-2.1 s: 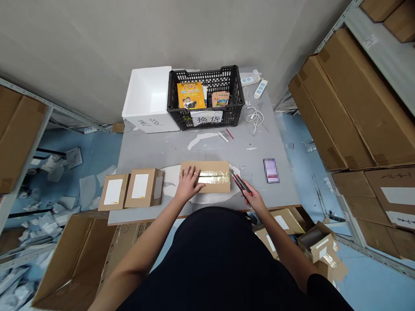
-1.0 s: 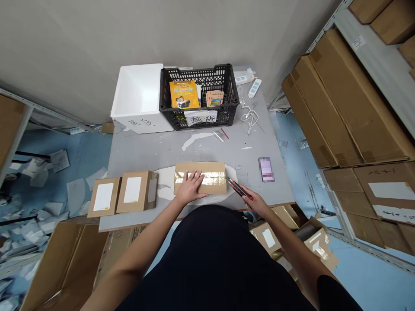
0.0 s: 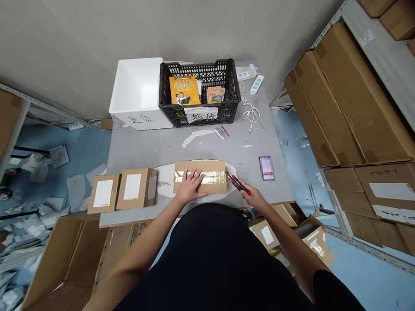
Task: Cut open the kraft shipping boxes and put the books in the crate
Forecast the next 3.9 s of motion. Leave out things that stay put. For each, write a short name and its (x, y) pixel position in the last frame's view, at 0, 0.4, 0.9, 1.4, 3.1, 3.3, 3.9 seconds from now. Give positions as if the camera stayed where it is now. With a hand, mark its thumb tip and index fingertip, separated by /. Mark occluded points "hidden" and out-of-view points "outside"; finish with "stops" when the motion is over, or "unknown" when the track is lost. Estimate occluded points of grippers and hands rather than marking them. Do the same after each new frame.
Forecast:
red and black utility knife: (239, 184) (238, 186) (240, 191) (241, 196) (251, 188) (251, 184) (249, 174)
right hand: (241, 192)/(239, 180) (242, 195)/(239, 183) (242, 197)/(240, 184) (243, 203)/(241, 190) (250, 196)/(252, 186) unknown

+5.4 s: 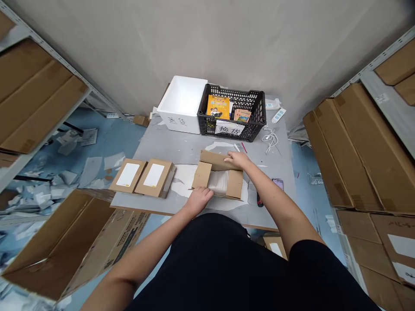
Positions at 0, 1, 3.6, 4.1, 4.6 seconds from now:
white packing wrap sheet: (218, 181) (218, 182) (214, 182) (216, 183) (215, 190)
right hand: (225, 161)/(228, 158) (224, 193)/(228, 193) unknown

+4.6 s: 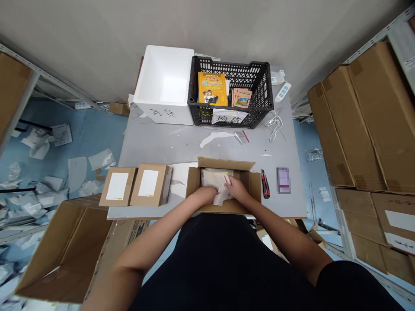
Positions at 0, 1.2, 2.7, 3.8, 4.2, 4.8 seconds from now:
blue, white and yellow textbook: (217, 181) (230, 202) (236, 194) (231, 186) (231, 190) (244, 200)
white packing wrap sheet: (221, 194) (237, 209) hidden hidden hidden hidden
left hand: (216, 200)/(216, 201) (235, 186)/(243, 192) (216, 196)/(220, 182) (213, 189)/(217, 179) (224, 198)/(228, 180) (231, 201)/(222, 171)
right hand: (226, 184)/(225, 183) (277, 191)/(274, 169) (262, 196)/(255, 182) (253, 189)/(261, 169) (235, 202)/(243, 174) (261, 200)/(256, 183)

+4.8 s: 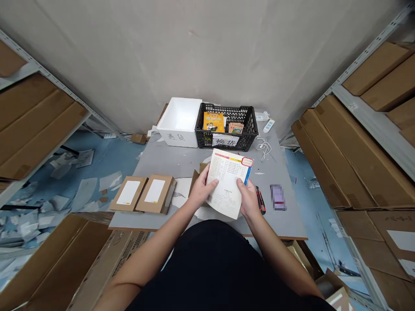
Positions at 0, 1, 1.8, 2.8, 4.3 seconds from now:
blue, white and yellow textbook: (228, 183) (224, 179) (230, 184) (223, 178) (215, 121)
left hand: (218, 181)/(214, 165) (211, 180)/(217, 171) (219, 179)/(216, 166) (211, 180)/(214, 176) (203, 128)/(201, 126)
right hand: (239, 180)/(237, 173) (229, 181)/(238, 167) (238, 176)/(234, 172) (235, 178)/(234, 173) unknown

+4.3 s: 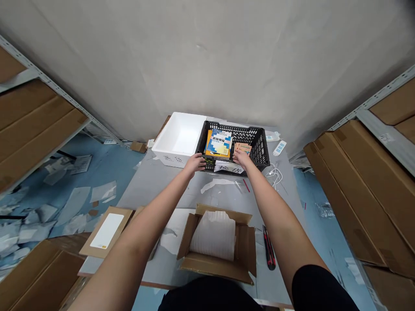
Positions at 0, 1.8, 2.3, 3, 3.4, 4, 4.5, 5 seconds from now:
cookbook with orange title and lavender back: hidden (213, 236) (214, 236) (215, 235) (224, 235) (240, 277) (232, 261) (229, 264)
white packing wrap sheet: (213, 235) (207, 249) (209, 247) (212, 255) (208, 276) stops
left hand: (205, 158)/(202, 154) (212, 263)/(213, 246) (210, 251)/(210, 237) (208, 249)/(205, 246) (209, 242)/(215, 241) (224, 265)/(231, 245) (209, 257)/(214, 237) (203, 260)/(220, 247)

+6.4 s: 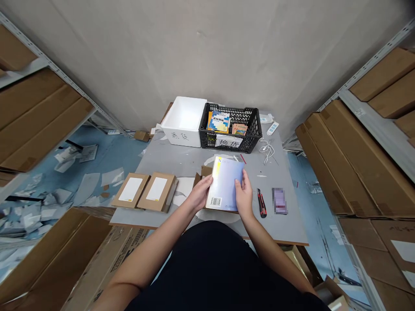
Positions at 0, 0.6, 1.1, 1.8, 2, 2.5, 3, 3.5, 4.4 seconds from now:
cookbook with orange title and lavender back: (226, 184) (226, 185) (228, 184) (226, 180) (224, 180) (226, 177) (225, 180) (223, 177) (219, 167)
left hand: (214, 178)/(219, 174) (228, 188)/(229, 175) (214, 180)/(216, 178) (214, 180)/(218, 176) (213, 179)/(216, 174) (220, 182)/(223, 175) (225, 186)/(220, 170) (221, 182)/(224, 175) (211, 163)/(213, 162)
right hand: (236, 179)/(239, 169) (229, 183)/(227, 174) (243, 178)/(241, 172) (242, 179)/(241, 171) (241, 178)/(240, 171) (227, 179)/(234, 169) (234, 180)/(229, 174) (223, 183)/(228, 172) (228, 170)/(226, 168)

